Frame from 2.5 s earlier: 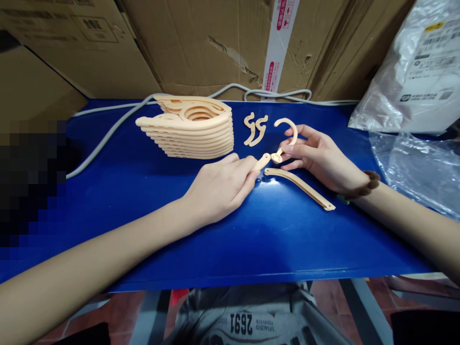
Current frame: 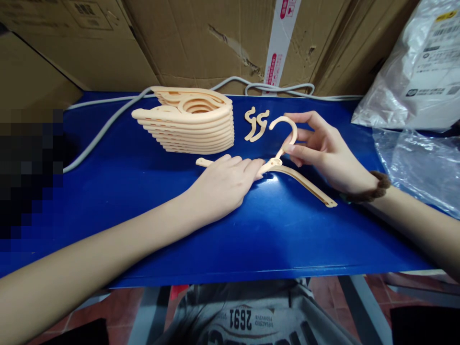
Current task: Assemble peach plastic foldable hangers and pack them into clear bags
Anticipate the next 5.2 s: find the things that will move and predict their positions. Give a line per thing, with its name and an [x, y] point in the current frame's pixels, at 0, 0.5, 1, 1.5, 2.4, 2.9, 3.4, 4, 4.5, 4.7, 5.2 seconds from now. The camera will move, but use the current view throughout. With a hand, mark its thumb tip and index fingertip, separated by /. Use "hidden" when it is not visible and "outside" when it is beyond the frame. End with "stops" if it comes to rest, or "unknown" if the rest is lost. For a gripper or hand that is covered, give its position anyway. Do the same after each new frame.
peach plastic hanger hook: [291, 133] [288, 136] [263, 140] stops
peach plastic hanger arm: [237, 167] [240, 177] [229, 192] [225, 192] [223, 193] [223, 193] [223, 193] [223, 192] [222, 194] [221, 195] [225, 193]
peach plastic hanger arm: [303, 180] [303, 180] [305, 179] [288, 168] [292, 165] [285, 166] [277, 171] [275, 175] [273, 177] [273, 179] [275, 181]
left hand: [255, 174]/[259, 168] [255, 177]/[265, 164] [262, 170]/[256, 178] [261, 167]/[262, 171] [259, 167]/[265, 168] [261, 167]/[265, 168] [259, 167]/[264, 169] [260, 164]/[268, 166] [263, 168]/[268, 171] [261, 170]/[265, 172] [260, 171]/[266, 172]
right hand: [281, 149]/[282, 121] [278, 155]/[277, 121] [282, 168]/[286, 167] [282, 164]/[279, 169] [292, 158]/[293, 178] [283, 161]/[298, 181] [277, 176]/[280, 182] [279, 180]/[266, 173] [277, 181]/[262, 173] [276, 183]/[257, 177] [276, 186]/[259, 186]

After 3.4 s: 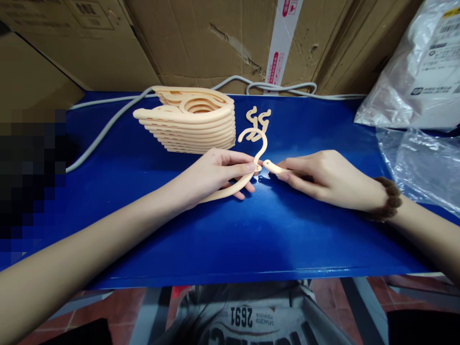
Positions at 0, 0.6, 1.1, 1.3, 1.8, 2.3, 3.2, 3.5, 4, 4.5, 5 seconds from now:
peach plastic hanger hook: [262, 141] [264, 143] [267, 146] [263, 144] [265, 143] [269, 147] [277, 153] [280, 153] [277, 152] stops
peach plastic hanger arm: [224, 194] [224, 193] [223, 195] [223, 195] [227, 194] [233, 191] [216, 181] [216, 177] [215, 178] [214, 178] [217, 181]
peach plastic hanger arm: [279, 172] [277, 175] [275, 178] [275, 179] [278, 181] [286, 183] [290, 184] [292, 186] [291, 172] [286, 154] [283, 154]
left hand: [261, 167]/[266, 169] [262, 164]/[270, 166] [265, 169]/[270, 171] [263, 171]/[267, 173] [262, 171]/[268, 172] [262, 171]/[266, 184] [261, 185]/[257, 184] [260, 185]/[251, 183] [262, 186]/[246, 184] [263, 188]/[245, 185] [265, 194]/[246, 191]
right hand: [279, 176]/[282, 182] [281, 180]/[267, 173] [280, 181]/[264, 173] [278, 184]/[259, 177] [278, 186]/[261, 186] [280, 190]/[270, 187] [279, 192]/[274, 193] [285, 195]/[277, 194] [283, 175]/[285, 169] [282, 177]/[274, 168] [280, 178]/[271, 169]

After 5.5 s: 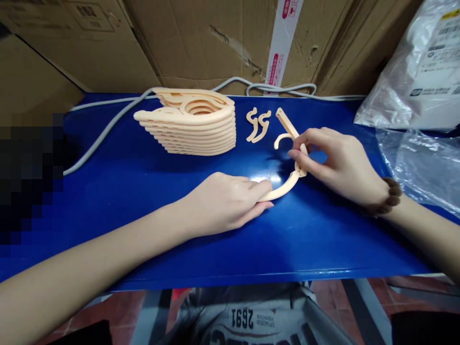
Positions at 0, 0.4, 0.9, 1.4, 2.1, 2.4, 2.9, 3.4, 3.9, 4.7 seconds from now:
peach plastic hanger hook: [289, 137] [292, 145] [290, 153] [294, 156] [303, 153] [293, 153] [288, 155] [291, 147] [289, 151] [286, 149]
peach plastic hanger arm: [272, 195] [282, 188] [282, 182] [293, 180] [304, 178] [294, 182] [285, 186] [278, 182] [283, 179] [276, 178]
peach plastic hanger arm: [294, 134] [297, 139] [294, 149] [296, 150] [304, 147] [295, 148] [285, 149] [298, 141] [297, 144] [294, 141]
small peach plastic clip: [254, 125] [254, 125] [254, 125] [254, 125] [257, 163] [219, 175] [208, 169] [224, 169] hidden hidden
small peach plastic clip: [264, 126] [264, 126] [264, 126] [264, 126] [268, 173] [225, 184] [210, 180] [221, 179] [252, 166] [253, 169]
left hand: [271, 202]/[259, 197] [267, 191]/[262, 187] [260, 178]/[268, 171] [277, 182]/[268, 151] [260, 242]/[256, 190] [182, 227]/[214, 204] [194, 192]/[198, 190] [226, 180]/[215, 177] [247, 171]/[241, 179] [254, 171]/[247, 178]
right hand: [291, 154]/[294, 157] [302, 155]/[295, 138] [302, 157]/[294, 151] [306, 156]/[297, 151] [312, 152]/[306, 147] [305, 151]/[297, 149] [284, 180]/[281, 173] [279, 187]/[276, 184] [276, 185]/[274, 176] [275, 181]/[267, 172]

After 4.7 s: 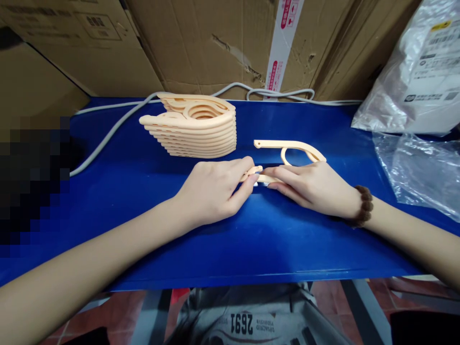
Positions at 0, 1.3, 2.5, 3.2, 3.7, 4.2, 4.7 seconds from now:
peach plastic hanger arm: [292, 145] [292, 141] [286, 152] [287, 148] stops
small peach plastic clip: [253, 172] [253, 178] [251, 185] [249, 186] stops
left hand: [254, 173]/[246, 181] [258, 185]/[239, 180] [259, 187]/[236, 185] [256, 188]/[234, 188] [255, 187]/[234, 190] stops
right hand: [273, 183]/[266, 175] [275, 185]/[267, 178] [275, 190]/[260, 184] stops

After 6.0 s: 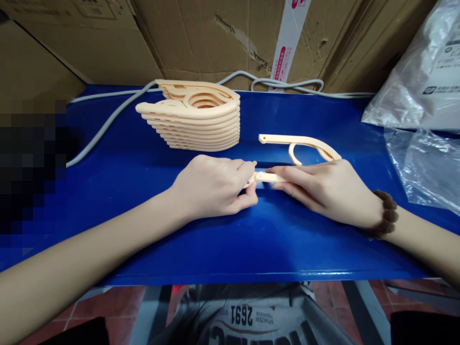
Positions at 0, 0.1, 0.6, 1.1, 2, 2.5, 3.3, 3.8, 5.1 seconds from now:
peach plastic hanger hook: [293, 149] [292, 148] [284, 152] [285, 148] [288, 149] [288, 148] [289, 146] [288, 146] [286, 149]
peach plastic hanger arm: [275, 178] [275, 178] [286, 178] [287, 179] [296, 202] [293, 201] [277, 204] stops
peach plastic hanger arm: [301, 140] [301, 140] [288, 144] [289, 143] [291, 143] [292, 142] [295, 140] [295, 139] [291, 141]
small peach plastic clip: [251, 180] [251, 180] [252, 176] [246, 173] [235, 167] [257, 177] [263, 179] [271, 186] [278, 197]
left hand: [249, 178]/[241, 180] [249, 179]/[242, 179] [246, 179]/[243, 179] [245, 181]/[242, 178] [255, 198]/[257, 207] [261, 182]/[265, 191] [253, 177]/[270, 178] [248, 182]/[278, 189] [263, 210]/[279, 197]
right hand: [279, 183]/[271, 175] [280, 183]/[274, 175] [293, 159]/[289, 157] [295, 153]/[285, 152] [302, 153]/[287, 154] [302, 154]/[288, 153] [300, 155]/[290, 156] [299, 156]/[290, 155] [294, 160]/[289, 158]

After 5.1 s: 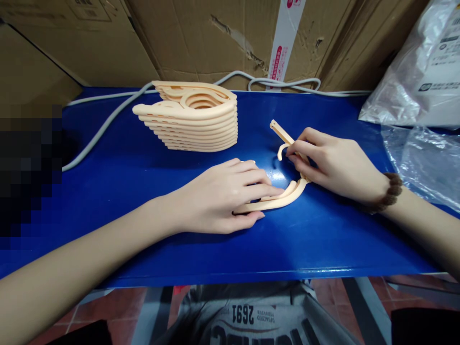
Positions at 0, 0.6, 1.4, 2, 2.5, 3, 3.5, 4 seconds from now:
peach plastic hanger hook: [284, 148] [277, 167] [269, 188] [275, 208] [257, 200] hidden hidden hidden
peach plastic hanger arm: [273, 203] [278, 200] [250, 196] [259, 195] [258, 171] [252, 154] [241, 158] [237, 155]
peach plastic hanger arm: [289, 140] [280, 156] [280, 205] [277, 225] [262, 212] [261, 204] [264, 200] [271, 185]
small peach plastic clip: hidden hidden [248, 155] [239, 157] [309, 136] [314, 147] [301, 150] [299, 168]
small peach plastic clip: [277, 196] [267, 193] [262, 181] [277, 198] [268, 176] hidden hidden hidden
left hand: [262, 209]/[278, 196] [257, 195]/[278, 191] [261, 188]/[262, 175] [271, 202]/[272, 194] [253, 177]/[252, 181] [256, 168]/[251, 167] [273, 207]/[266, 196] [272, 191]/[266, 189]
right hand: [293, 159]/[288, 157] [290, 172]/[281, 170] [277, 217]/[277, 204] [255, 154]/[249, 150] [327, 117]/[326, 114] [297, 160]/[292, 142] [304, 160]/[285, 155] [304, 169]/[303, 183]

